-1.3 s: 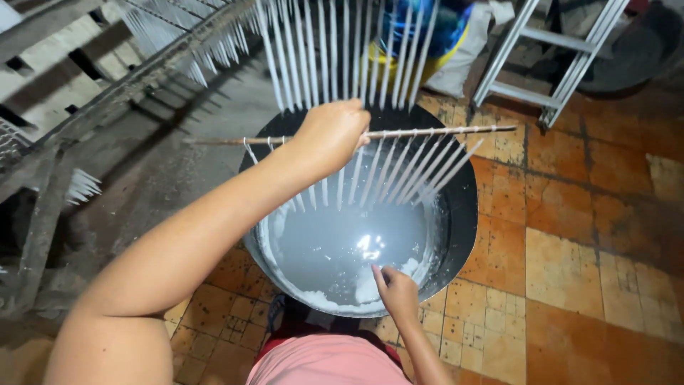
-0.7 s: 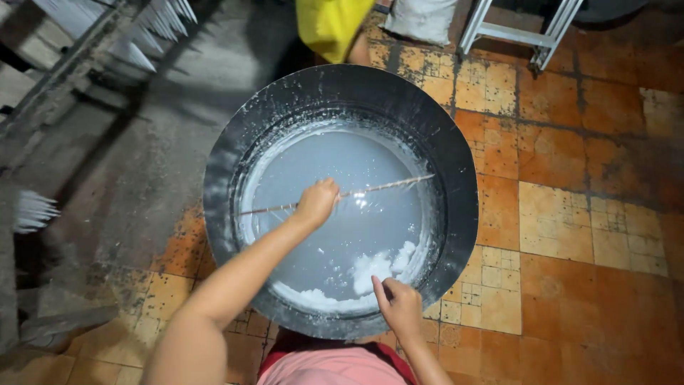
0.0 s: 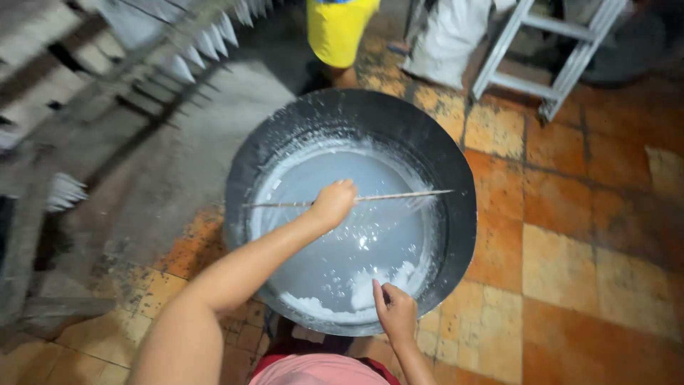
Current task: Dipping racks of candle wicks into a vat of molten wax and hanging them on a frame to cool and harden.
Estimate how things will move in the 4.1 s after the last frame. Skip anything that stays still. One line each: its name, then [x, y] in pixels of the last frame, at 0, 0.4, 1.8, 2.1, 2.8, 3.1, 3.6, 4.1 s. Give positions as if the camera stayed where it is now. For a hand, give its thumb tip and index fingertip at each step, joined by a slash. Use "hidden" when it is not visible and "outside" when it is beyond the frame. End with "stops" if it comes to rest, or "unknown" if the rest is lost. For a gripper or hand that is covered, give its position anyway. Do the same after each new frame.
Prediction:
wooden rod with hanging white candles: [348, 200] [392, 134] hidden [336, 77] [340, 185] [333, 185] [326, 215] [331, 199]
left hand: [356, 204]/[350, 200] [403, 99]/[394, 81] unknown

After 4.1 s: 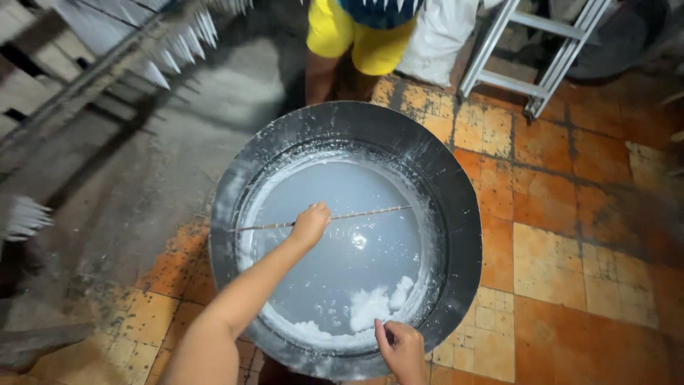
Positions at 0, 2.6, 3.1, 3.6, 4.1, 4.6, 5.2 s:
wooden rod with hanging white candles: [324, 218] hidden [438, 286] [357, 223] [326, 211] [323, 213] [345, 218]
right hand: [378, 324]/[392, 345] [378, 322]/[388, 340] [380, 329]/[389, 346] [380, 330]/[396, 355] [383, 326]/[394, 349] [384, 324]/[396, 347] [383, 335]/[396, 360]

